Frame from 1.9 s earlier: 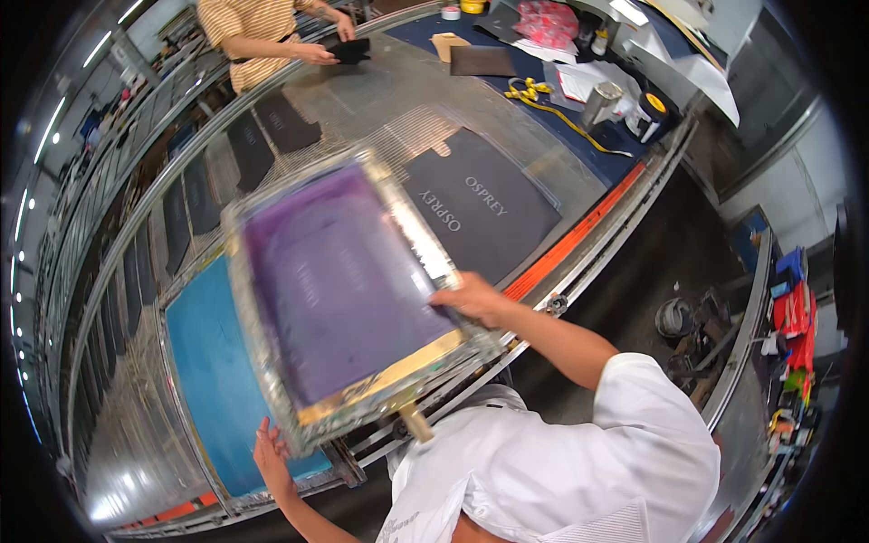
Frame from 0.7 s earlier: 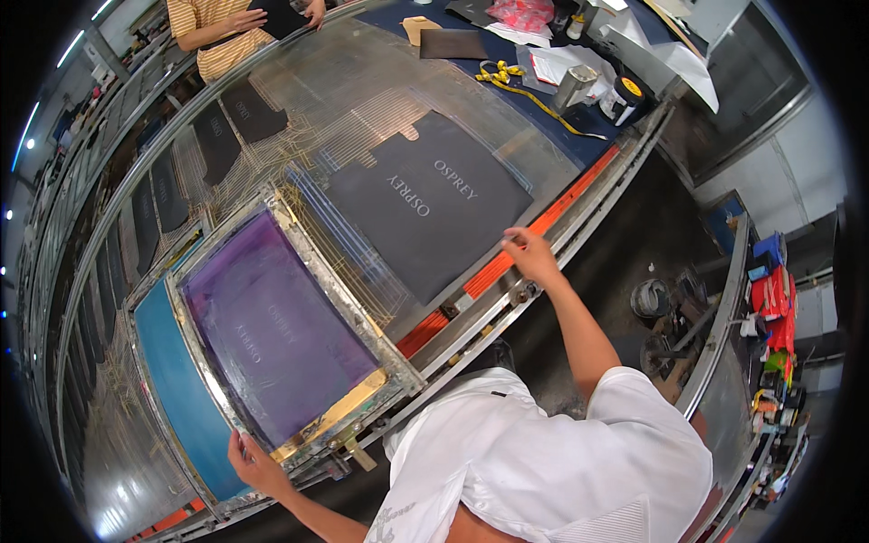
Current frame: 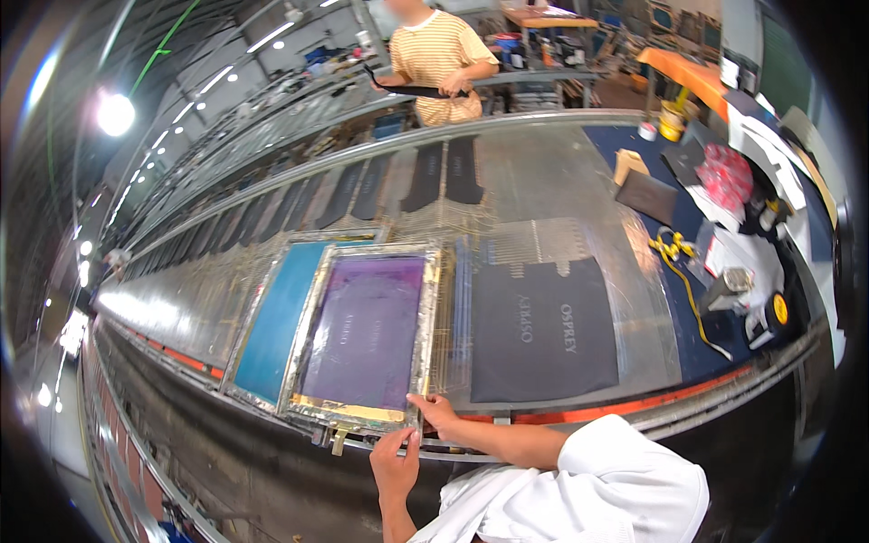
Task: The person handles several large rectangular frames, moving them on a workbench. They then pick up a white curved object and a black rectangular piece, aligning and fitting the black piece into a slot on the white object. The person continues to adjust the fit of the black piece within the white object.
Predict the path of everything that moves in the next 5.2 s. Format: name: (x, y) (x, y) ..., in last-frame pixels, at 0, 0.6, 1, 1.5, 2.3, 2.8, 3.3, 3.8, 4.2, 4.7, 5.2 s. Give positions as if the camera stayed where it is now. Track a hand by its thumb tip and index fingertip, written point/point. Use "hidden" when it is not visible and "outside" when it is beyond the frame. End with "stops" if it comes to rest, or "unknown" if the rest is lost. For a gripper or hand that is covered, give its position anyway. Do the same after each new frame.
purple screen-printing frame: (367, 333) (430, 314) (578, 325) (604, 333) (596, 327) stops
blue screen-printing frame: (278, 322) (278, 322) (278, 322) (278, 322) (253, 339) (210, 347) (183, 344) (178, 342) (173, 345) (221, 342) (212, 343)
left hand: (413, 436)/(408, 431) (321, 419)/(316, 413) (519, 386)/(504, 377) (548, 393)/(536, 383) (246, 365)/(237, 361) (226, 361)/(235, 377) (192, 361)/(199, 374) (203, 367)/(205, 372) (198, 381)/(206, 386) (192, 377)/(200, 380) (193, 382)/(200, 382)
right hand: (407, 395)/(415, 399) (531, 340)/(527, 338) (674, 369)/(667, 366) (686, 373)/(688, 379) (367, 375)/(375, 374) (336, 378)/(354, 367) (269, 365)/(279, 360) (272, 387)/(279, 387) (275, 387)/(280, 392) (270, 384)/(275, 384) (267, 388)/(272, 390)

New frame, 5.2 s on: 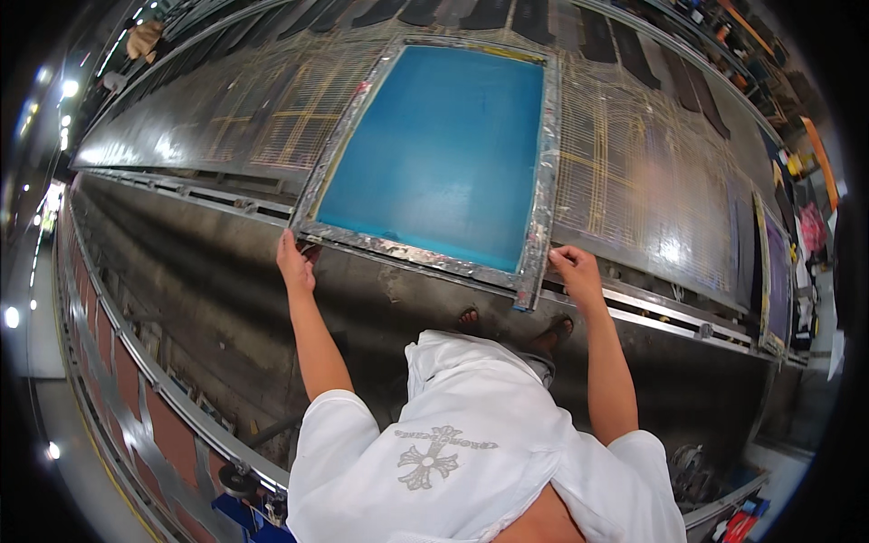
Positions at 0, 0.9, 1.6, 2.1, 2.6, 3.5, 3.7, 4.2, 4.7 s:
blue screen-printing frame: (437, 152) (444, 153) (442, 148) (441, 155) (442, 151) (448, 150) (445, 149) (445, 149) (459, 141)
left hand: (285, 231)/(294, 229) (444, 271)/(455, 288) (455, 276)/(465, 287) (445, 282)/(452, 290) (421, 271)/(430, 282) (420, 271)/(425, 278) (421, 271)/(427, 278) (424, 270)/(431, 277) (448, 302)/(447, 308)
right hand: (550, 253)/(546, 255) (553, 260)/(553, 259) (542, 331)/(549, 333) (535, 341)/(537, 338) (545, 256)/(547, 256) (555, 266)/(552, 255) (549, 264)/(549, 253) (569, 272)/(565, 280) (545, 366)/(553, 360)

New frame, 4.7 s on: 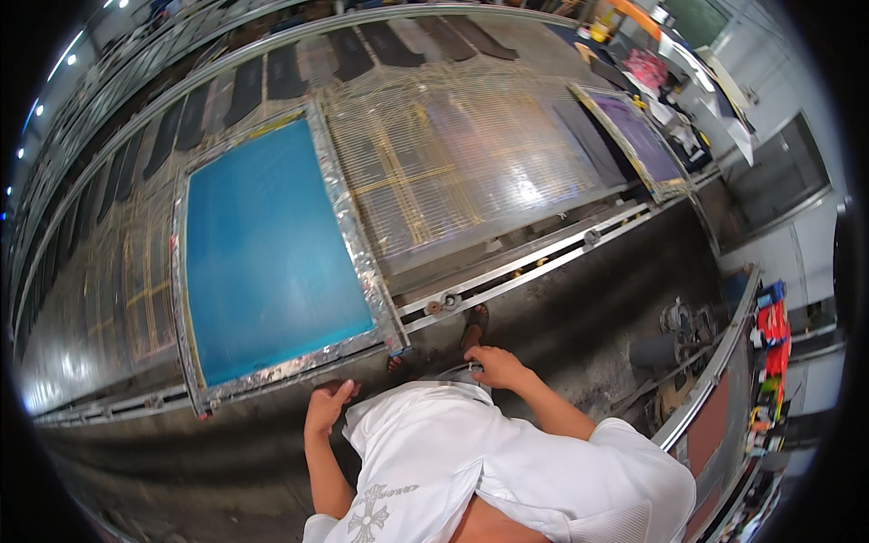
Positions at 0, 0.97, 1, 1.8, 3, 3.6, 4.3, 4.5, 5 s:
purple screen-printing frame: (633, 138) (633, 138) (633, 138) (633, 138) (596, 129) (487, 455) (479, 502) (425, 462) (361, 273)
blue screen-printing frame: (272, 258) (272, 258) (272, 258) (272, 258) (272, 258) (272, 258) (311, 164) (416, 68) (625, 51)
left hand: (349, 383)/(354, 386) (489, 363)/(492, 360) (501, 353)/(505, 350) (628, 204)/(622, 204) (636, 212)/(623, 220) (583, 439)/(569, 458) (567, 476)/(551, 491) (518, 478)/(495, 487) (383, 365)/(374, 371)
right hand: (470, 372)/(474, 363) (518, 359)/(517, 357) (527, 354)/(525, 352) (667, 257)/(663, 256) (639, 123)/(629, 121) (382, 242)/(379, 251) (414, 159)/(409, 151) (516, 105)/(511, 96) (669, 125)/(671, 120)

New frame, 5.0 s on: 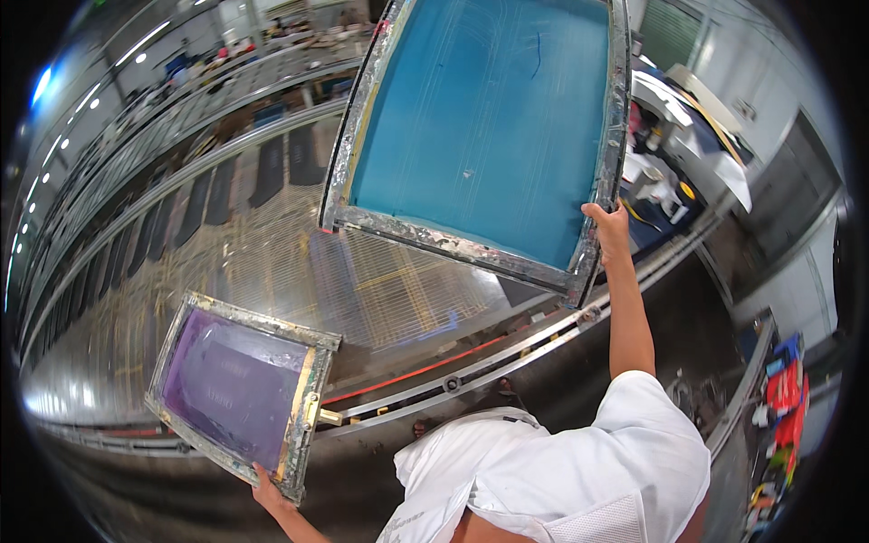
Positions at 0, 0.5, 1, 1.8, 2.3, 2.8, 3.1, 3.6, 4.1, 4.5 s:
purple screen-printing frame: (238, 391) (236, 375) (231, 368) stops
blue screen-printing frame: (482, 122) (544, 150) (512, 172) (524, 224) (524, 222) (527, 225) (527, 223) (526, 224) stops
left hand: (254, 461)/(260, 462) (238, 442)/(253, 442) (222, 449)/(220, 449) (474, 296)/(453, 302) (485, 300)/(452, 292) (486, 295)/(448, 287) (486, 296)/(453, 284) (487, 287)/(451, 279) (484, 285)/(448, 279) (479, 288)/(447, 277)
right hand: (582, 206)/(590, 194) (631, 252)/(638, 238) (604, 242)/(605, 228) (592, 229)/(591, 215) (597, 242)/(599, 219) (603, 244)/(603, 218) (604, 243)/(603, 218) (601, 244)/(600, 218) stops

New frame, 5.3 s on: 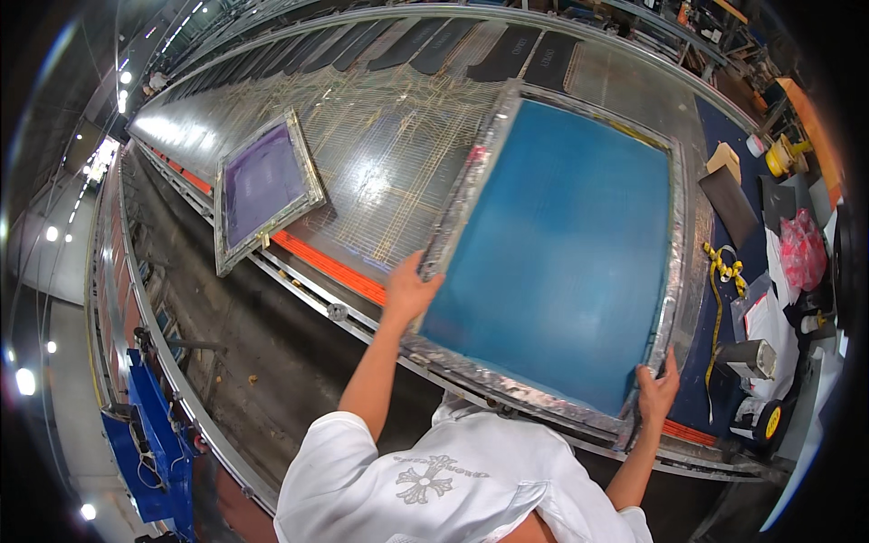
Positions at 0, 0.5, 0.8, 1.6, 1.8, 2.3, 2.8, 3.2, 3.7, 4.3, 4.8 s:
blue screen-printing frame: (559, 255) (386, 238) (357, 230) (446, 181) stops
left hand: (439, 276)/(414, 252) (263, 271)/(252, 253) (250, 270)/(239, 256) (282, 272)/(272, 273) (355, 292)/(342, 290) (537, 378)/(529, 360) (539, 389)/(535, 380) (534, 381)/(529, 370) (737, 400)/(748, 388) unknown
right hand: (642, 368)/(667, 342) (455, 324)/(494, 292) (416, 304)/(453, 274) (692, 360)/(686, 355) unknown

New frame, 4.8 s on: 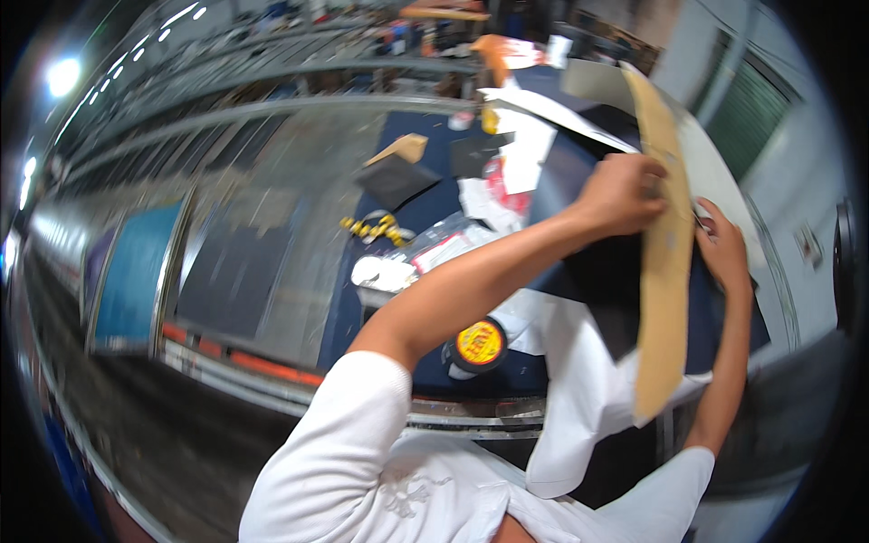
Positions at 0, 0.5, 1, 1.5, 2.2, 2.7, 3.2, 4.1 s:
curved white and yellow pattern card with taped edge: (664, 238) (663, 217) (705, 227) (692, 211) (792, 180) (552, 202) (250, 295) (266, 297)
curved white and yellow pattern card: (677, 253) (693, 223) (706, 196) (717, 145) (679, 263) hidden hidden hidden
left hand: (661, 206)/(659, 172) (656, 188)/(658, 171) (639, 204)/(643, 181) (661, 185)/(655, 193) (650, 186)/(629, 188) (464, 230)/(492, 218) (214, 298)/(231, 291) (194, 331)/(193, 334)
right hand: (702, 230)/(700, 200) (676, 239)/(671, 199) (739, 234)/(729, 205) (741, 229)/(733, 195) (816, 225)/(810, 191) (631, 320)/(618, 249) (263, 353)/(270, 339) (268, 304)/(277, 294)

